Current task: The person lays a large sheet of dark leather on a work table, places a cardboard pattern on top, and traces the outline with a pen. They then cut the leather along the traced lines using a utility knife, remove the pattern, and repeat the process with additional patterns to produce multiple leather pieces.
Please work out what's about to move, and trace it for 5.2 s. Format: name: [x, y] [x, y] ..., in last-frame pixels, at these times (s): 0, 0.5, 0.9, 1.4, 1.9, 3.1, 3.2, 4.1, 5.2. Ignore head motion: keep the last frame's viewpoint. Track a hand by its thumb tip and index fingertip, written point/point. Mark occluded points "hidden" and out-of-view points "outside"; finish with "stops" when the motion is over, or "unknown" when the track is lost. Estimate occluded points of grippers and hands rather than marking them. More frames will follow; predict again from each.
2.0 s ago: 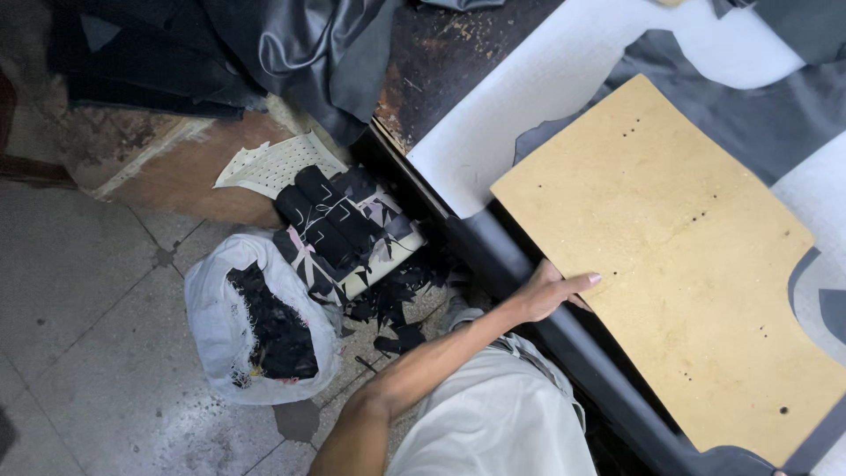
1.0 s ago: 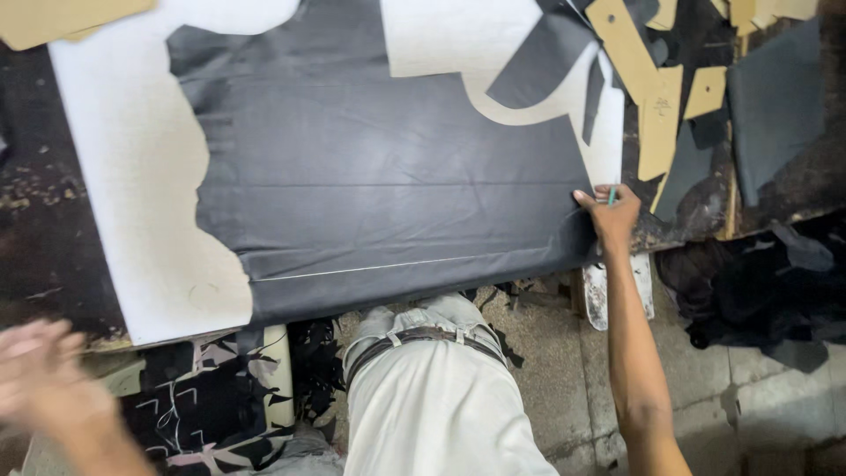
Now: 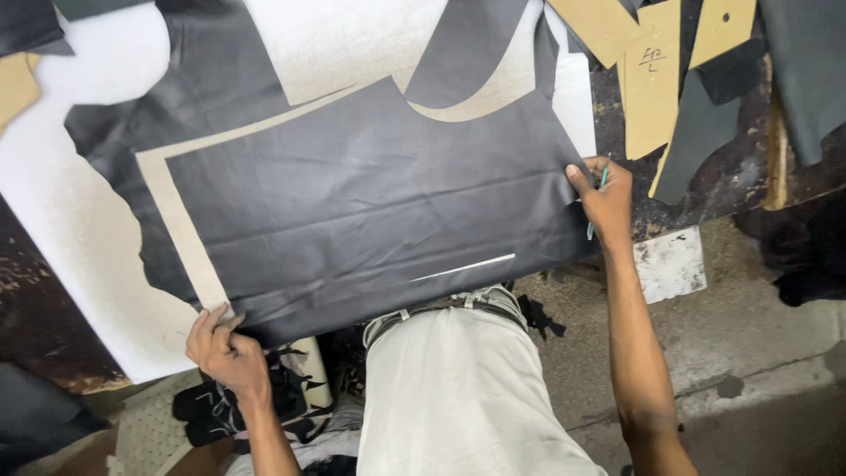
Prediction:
teal utility knife: [601, 182] [609, 175] [625, 165] [570, 146] [694, 296] [588, 156] [586, 157] [495, 168] [317, 69]
black leather garment panel: [383, 205] [408, 192] [422, 186] [301, 233] [301, 233] [301, 233] [301, 233] [287, 226] [199, 172]
grey-green suede garment panel: hidden outside outside [420, 61] [436, 204] [340, 213] [341, 212] [254, 229] [18, 207]
left hand: [229, 331]/[239, 312] outside unknown
right hand: [569, 169]/[573, 169] [599, 152]/[581, 164] [616, 140]/[593, 153] [551, 129]/[527, 132] [598, 265]/[619, 242] [546, 160]/[563, 162] [547, 159]/[564, 159] [460, 185]/[481, 184] [278, 81]/[288, 75]

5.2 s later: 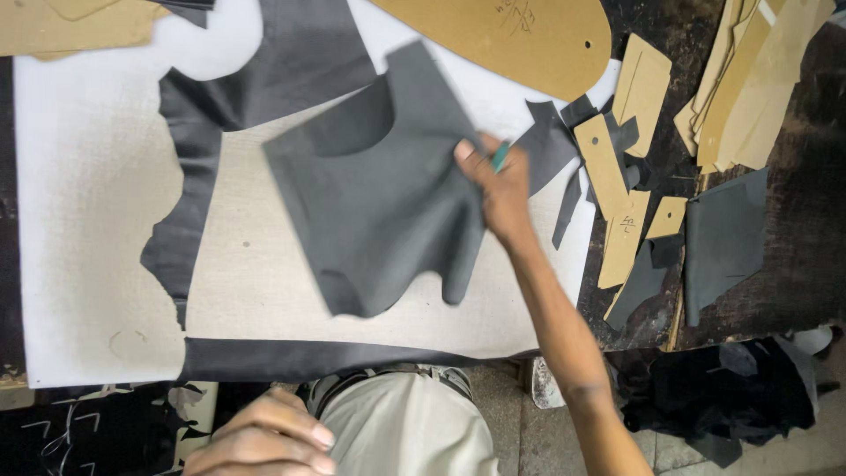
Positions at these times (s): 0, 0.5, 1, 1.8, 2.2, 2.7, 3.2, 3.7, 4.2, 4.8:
teal utility knife: [500, 156] [667, 154] [361, 314] [415, 259] [509, 190] [383, 286] [440, 268] [447, 308] [590, 254] [618, 203]
black leather garment panel: [386, 192] [708, 19] hidden hidden hidden hidden hidden hidden hidden hidden
grey-green suede garment panel: [386, 192] [705, 19] [563, 94] [563, 94] [563, 94] hidden hidden hidden hidden hidden
large black leather hide: [317, 358] [317, 358] [317, 358] [267, 363] [264, 365] [249, 410] [191, 349] [115, 270] stops
curved dark leather offcut: [545, 145] [545, 145] [545, 145] [545, 145] [532, 159] [405, 245] [356, 265] [372, 279] [376, 279] [378, 281]
right hand: [469, 152]/[465, 148] [728, 88]/[717, 96] [323, 288]/[325, 300] [418, 269]/[419, 257] [502, 199]/[510, 182] [375, 285]/[377, 277] [423, 265]/[434, 277] [435, 302]/[441, 308] [582, 245]/[581, 246] [594, 209]/[614, 202]

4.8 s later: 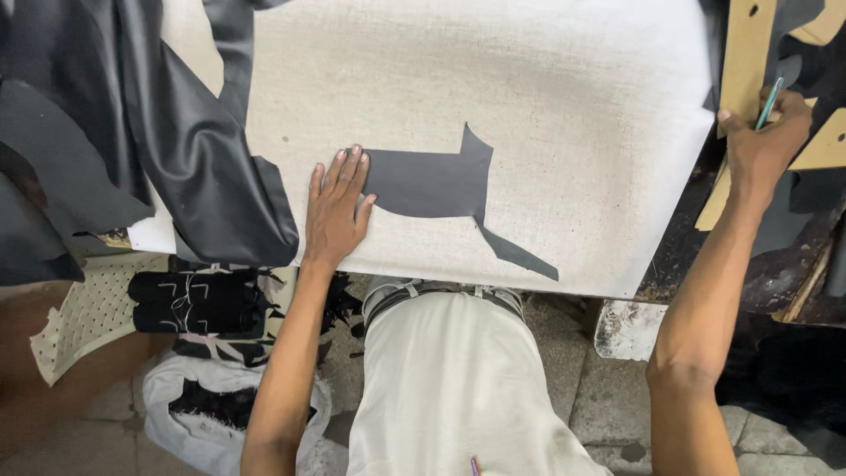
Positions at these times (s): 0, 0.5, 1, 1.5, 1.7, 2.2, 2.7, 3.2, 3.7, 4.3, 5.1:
teal utility knife: [768, 104] [521, 181] [502, 199] [510, 203] [506, 203] [416, 156] [530, 173] [548, 182] [372, 214] [364, 215] [512, 201]
curved dark leather offcut: [423, 182] [420, 205] stops
rectangular cardboard pattern with hole: [747, 59] [443, 137] [420, 165] [425, 176] stops
left hand: [372, 198]/[364, 158] [380, 196]/[364, 153] [370, 193]/[373, 152] [366, 196]/[374, 162] [367, 198]/[376, 165] [436, 234]/[416, 189] [442, 231]/[435, 184] [434, 227]/[438, 180] [392, 162]/[451, 168] [412, 173]/[456, 164] [360, 199]/[366, 187]
right hand: [726, 113]/[762, 103] [531, 169]/[516, 165] [486, 194]/[494, 174] [483, 202]/[492, 189] [483, 200]/[492, 186] [432, 178]/[426, 144] [507, 181]/[489, 153] [543, 187]/[533, 173] [370, 213]/[374, 191] [363, 227]/[368, 205] [480, 199]/[492, 183]

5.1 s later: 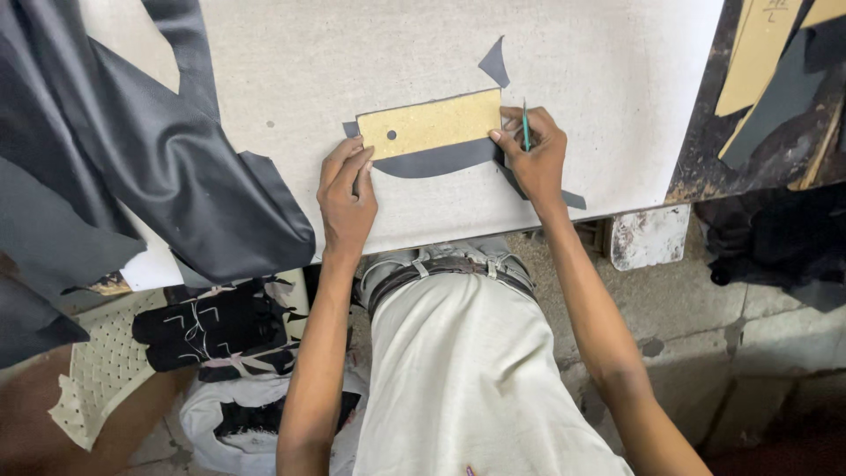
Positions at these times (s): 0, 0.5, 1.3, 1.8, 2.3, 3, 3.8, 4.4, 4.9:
teal utility knife: [526, 128] [521, 133] [513, 144] [508, 150] [514, 123] [530, 164] [683, 165] [608, 165] [607, 156]
curved dark leather offcut: [434, 159] [434, 159] [434, 159] [434, 159] [434, 159] [462, 150] [746, 69] outside outside
rectangular cardboard pattern with hole: [431, 124] [432, 131] [435, 132] [435, 132] [435, 132] [433, 135] [744, 83] outside outside
long tapered leather scrap: [571, 200] [571, 200] [571, 200] [571, 200] [571, 200] [571, 200] [571, 200] [581, 168] [581, 170]
left hand: [366, 166]/[370, 150] [366, 170]/[368, 155] [364, 153]/[404, 117] [374, 152]/[436, 113] [460, 154]/[479, 113] [456, 155]/[447, 115] [733, 73]/[730, 43] outside [495, 46]/[481, 28]
right hand: [490, 135]/[500, 114] [489, 142]/[501, 130] [423, 181]/[388, 156] [475, 161]/[448, 147] [514, 134]/[514, 112] [530, 181]/[533, 162] [689, 157]/[662, 133] [597, 151]/[584, 162] [597, 141]/[584, 152]

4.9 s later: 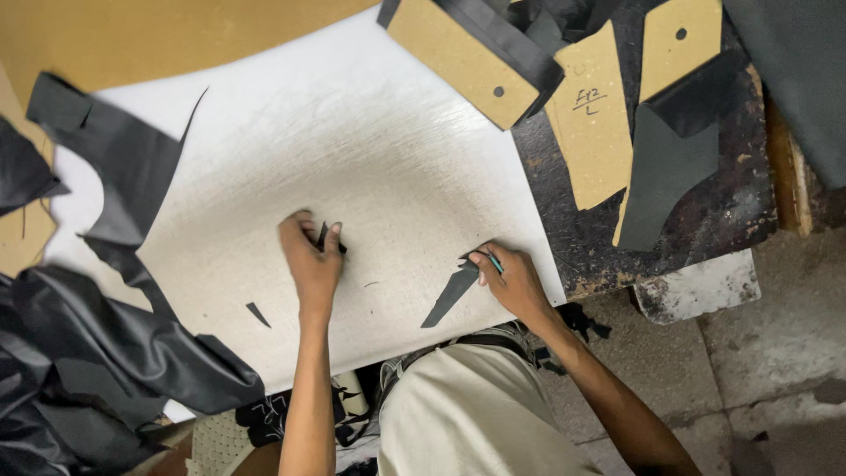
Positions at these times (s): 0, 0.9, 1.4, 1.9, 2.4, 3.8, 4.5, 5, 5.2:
teal utility knife: [496, 263] [532, 271] [456, 254] [161, 82] [429, 217] [440, 228] [475, 238] [545, 74] [540, 56]
L-shaped dark leather offcut: [126, 165] [126, 165] [126, 165] [150, 145] [336, 213] [365, 245] [408, 247] [384, 267] [375, 276]
rectangular cardboard pattern with hole: [461, 61] [461, 61] [461, 61] [461, 61] [461, 61] [461, 61] [461, 61] [484, 62] [470, 49]
long tapered leather scrap: [449, 295] [452, 327] [431, 298] [423, 293] [423, 293] hidden hidden hidden hidden
left hand: [336, 221]/[317, 216] [406, 340]/[412, 335] [155, 286]/[139, 285] [101, 248]/[113, 247] [294, 317]/[296, 295] [339, 372]/[336, 356] [318, 344]/[306, 338] [316, 320]/[315, 323] [316, 312]/[289, 309]
right hand: [473, 256]/[476, 262] [525, 295]/[533, 289] [436, 264]/[465, 258] [162, 112]/[186, 103] [406, 216]/[428, 220] [419, 237]/[427, 231] [456, 242]/[463, 237] [514, 91]/[542, 51] [508, 76]/[545, 21]

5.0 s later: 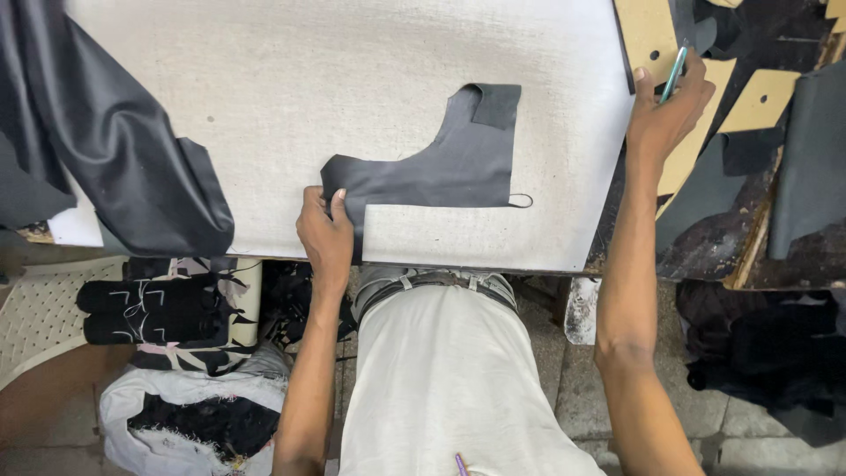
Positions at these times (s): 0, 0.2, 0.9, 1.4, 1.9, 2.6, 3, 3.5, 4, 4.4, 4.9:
teal utility knife: [674, 74] [667, 62] [660, 190] [472, 192] [475, 211] [472, 214] [387, 171] [474, 188] [453, 201] [439, 242] [323, 212]
L-shaped dark leather offcut: [443, 172] [441, 172] [463, 171] [461, 158] stops
rectangular cardboard pattern with hole: [648, 33] [627, 21] [608, 100] [397, 189] [390, 184] [382, 186] stops
left hand: [339, 193]/[333, 197] [351, 182]/[324, 164] [430, 169]/[436, 126] [341, 211]/[335, 188] [340, 206]/[340, 185] [338, 205]/[346, 170] [408, 253]/[402, 212] [406, 242]/[404, 195] [409, 234]/[429, 187] [401, 230]/[432, 197] [367, 184]/[423, 183]
right hand: [639, 76]/[684, 55] [629, 66]/[691, 36] [639, 154]/[643, 156] [449, 189]/[462, 174] [445, 210]/[456, 198] [450, 211]/[462, 197] [368, 187]/[350, 156] [453, 198]/[435, 174] [455, 205]/[458, 187] [440, 245]/[447, 230] [324, 216]/[330, 195]

